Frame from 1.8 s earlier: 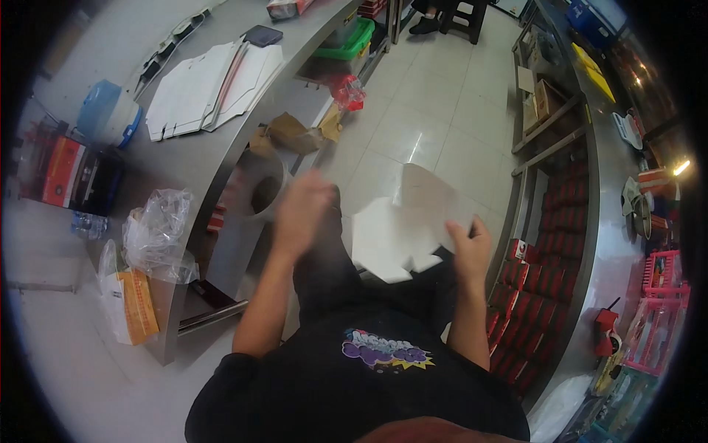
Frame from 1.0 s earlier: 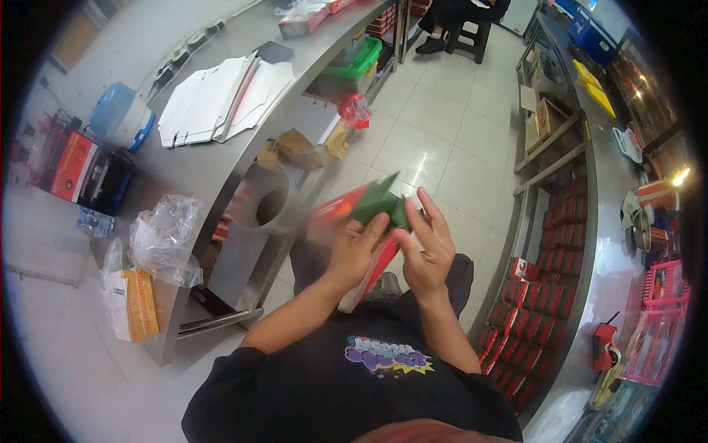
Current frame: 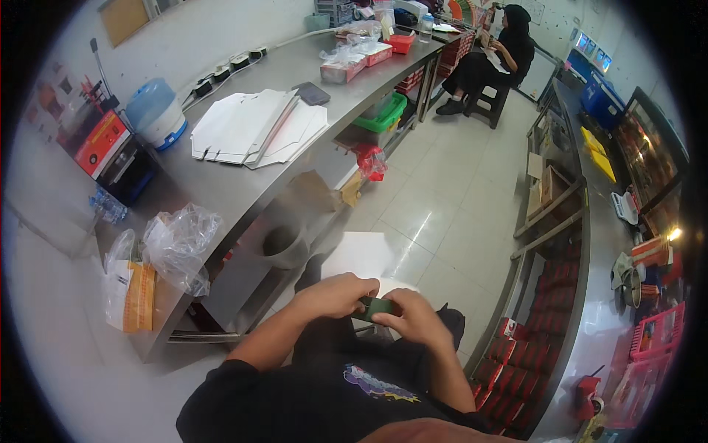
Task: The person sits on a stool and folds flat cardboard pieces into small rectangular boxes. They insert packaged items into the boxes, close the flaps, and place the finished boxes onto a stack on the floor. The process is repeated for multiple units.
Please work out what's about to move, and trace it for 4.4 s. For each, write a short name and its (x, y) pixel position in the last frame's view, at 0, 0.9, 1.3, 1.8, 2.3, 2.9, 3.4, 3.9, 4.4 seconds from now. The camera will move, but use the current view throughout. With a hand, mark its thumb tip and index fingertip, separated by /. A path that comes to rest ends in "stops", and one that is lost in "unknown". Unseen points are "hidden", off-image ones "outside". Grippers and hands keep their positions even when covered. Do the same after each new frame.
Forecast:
red and green cardboard box: (363, 275) (388, 242) (391, 236) (390, 285) (386, 269) (385, 302) (389, 270) (388, 269) (388, 258)
left hand: (359, 305)/(370, 296) (365, 270)/(356, 247) (368, 267)/(356, 242) (362, 290)/(369, 283) (324, 239)/(349, 238) (353, 270)/(364, 259) (363, 266)/(370, 263) (354, 279)/(359, 252) (345, 258)/(359, 243)
right hand: (380, 309)/(388, 298) (370, 287)/(379, 276) (380, 275)/(388, 261) (442, 272)/(458, 253) (451, 272)/(432, 259) (410, 288)/(409, 280) (452, 274)/(444, 263) (448, 263)/(441, 251) (441, 262)/(446, 248)

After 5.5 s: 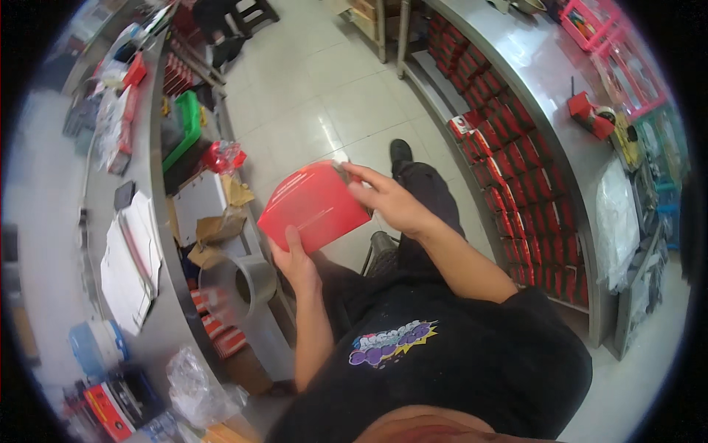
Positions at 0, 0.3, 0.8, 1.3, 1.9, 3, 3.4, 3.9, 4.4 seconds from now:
red and green cardboard box: (315, 207) (332, 185) (342, 149) (349, 161) (325, 222) (341, 178) (349, 211) (368, 124) (467, 130)
left hand: (285, 227)/(276, 216) (300, 213)/(290, 204) (298, 153)/(295, 150) (303, 153)/(301, 143) (291, 223)/(294, 215) (295, 172)/(310, 167) (323, 193)/(335, 202) (357, 127)/(352, 126) (457, 128)/(450, 120)
right hand: (350, 191)/(343, 164) (365, 155)/(363, 146) (362, 131)/(358, 133) (367, 151)/(374, 142) (348, 232)/(342, 196) (361, 172)/(362, 155) (371, 210)/(367, 180) (386, 204)/(395, 202) (384, 187)/(387, 197)

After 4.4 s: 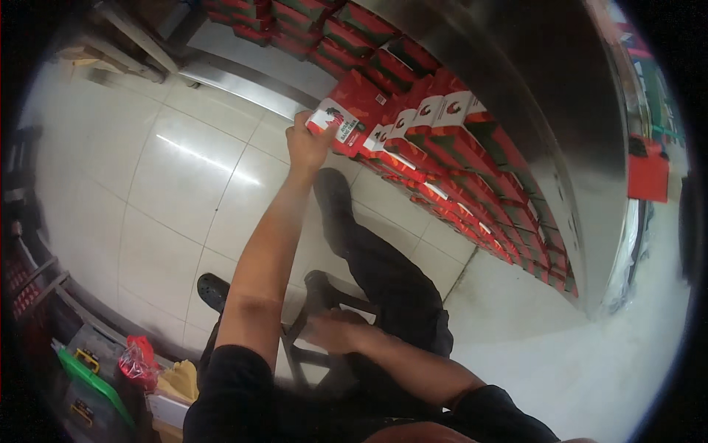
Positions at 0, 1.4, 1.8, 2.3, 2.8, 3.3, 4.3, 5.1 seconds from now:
red and green cardboard box: (348, 114) (365, 110) (372, 113) (365, 112) (345, 118) stops
left hand: (334, 128)/(313, 114) (338, 129)/(330, 114) (350, 120)/(347, 106) (340, 98)/(338, 83) (420, 108)/(416, 103) (434, 100)/(428, 89) (504, 112)/(500, 78) outside
right hand: (310, 336)/(316, 326) (326, 333)/(332, 319) (328, 334)/(332, 319) (326, 331)/(331, 317) (322, 329)/(330, 314) (317, 327)/(325, 317) (305, 330)/(311, 317) (288, 333)/(290, 319)

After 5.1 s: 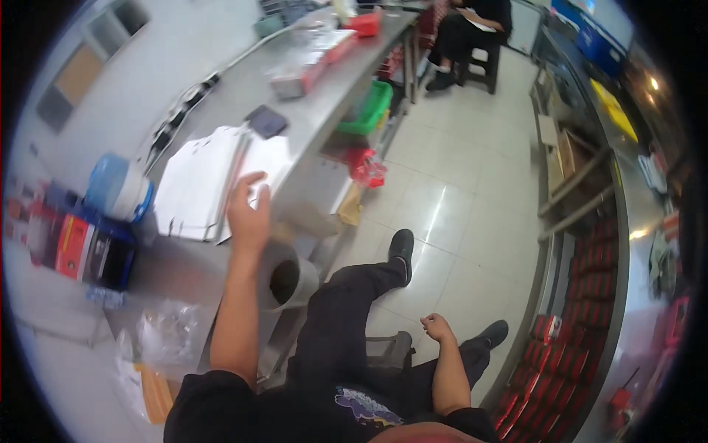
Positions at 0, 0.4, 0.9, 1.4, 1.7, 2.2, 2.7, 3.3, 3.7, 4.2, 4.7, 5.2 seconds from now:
red and green cardboard box: (201, 183) (188, 190) (141, 169) (407, 318) (406, 346) (434, 297) (459, 275) (461, 289) (435, 372) outside outside (439, 407)
left hand: (272, 191)/(265, 179) (216, 194)/(212, 197) (194, 230)/(186, 203) (390, 359)/(415, 337) (382, 323)/(397, 315) (428, 296)/(433, 288) (466, 279)/(473, 273) (453, 286)/(462, 283) (436, 368)/(446, 352) outside/(402, 428) outside (410, 411)/(435, 412)
right hand: (421, 320)/(426, 321) (395, 317)/(403, 314) (394, 285)/(398, 276) (441, 343)/(442, 322) (420, 373)/(406, 361) (436, 333)/(450, 312) (480, 304)/(489, 286) (462, 321)/(474, 314) (474, 364)/(473, 355) (429, 423)/(443, 412) outside/(446, 433) (449, 401)/(467, 392)

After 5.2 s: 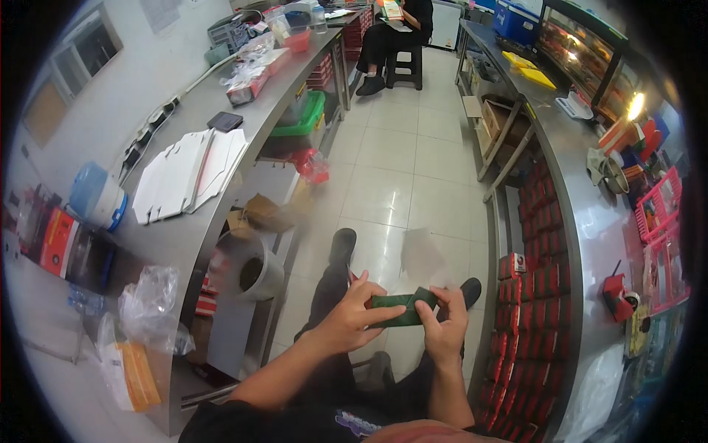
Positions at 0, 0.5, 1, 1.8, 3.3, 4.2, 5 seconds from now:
red and green cardboard box: (403, 297) (405, 264) (430, 247) (382, 232) (371, 291) (371, 269) (421, 231)
left hand: (382, 325)/(403, 310) (392, 278)/(404, 246) (382, 248)/(399, 225) (372, 246)/(377, 242) (372, 256)/(388, 252) (366, 297)/(380, 290) (413, 252)/(396, 246)
right hand: (418, 307)/(431, 293) (426, 277)/(430, 257) (495, 245)/(469, 246) (380, 290)/(379, 267) (398, 300)/(402, 283) (388, 302)/(396, 292) (421, 258)/(431, 260)

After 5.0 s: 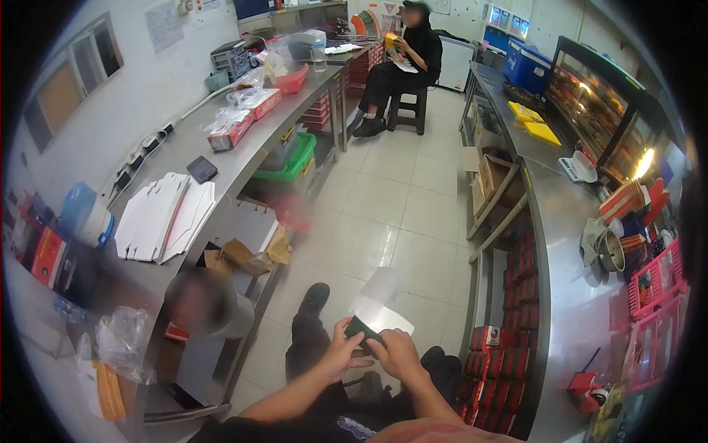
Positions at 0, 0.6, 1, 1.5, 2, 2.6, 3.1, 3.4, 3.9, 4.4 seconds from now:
red and green cardboard box: (376, 313) (356, 331) (358, 321) (322, 354) (350, 369) (357, 332) (336, 331) (314, 351) (287, 323) (279, 289)
left hand: (363, 335)/(351, 322) (344, 354)/(330, 337) (341, 357)/(330, 331) (300, 372)/(295, 350) (294, 359)/(315, 356) (295, 306)/(311, 305) (308, 303)/(316, 309) (288, 320)/(298, 326) (260, 307)/(267, 301) (244, 309)/(242, 259)
right hand: (370, 343)/(382, 345) (357, 362)/(364, 349) (348, 360)/(349, 341) (358, 366)/(382, 343) (399, 359)/(405, 345) (405, 327)/(400, 319) (397, 306)/(373, 306) (333, 334)/(329, 334) (312, 306)/(309, 297) (310, 275)/(310, 270)

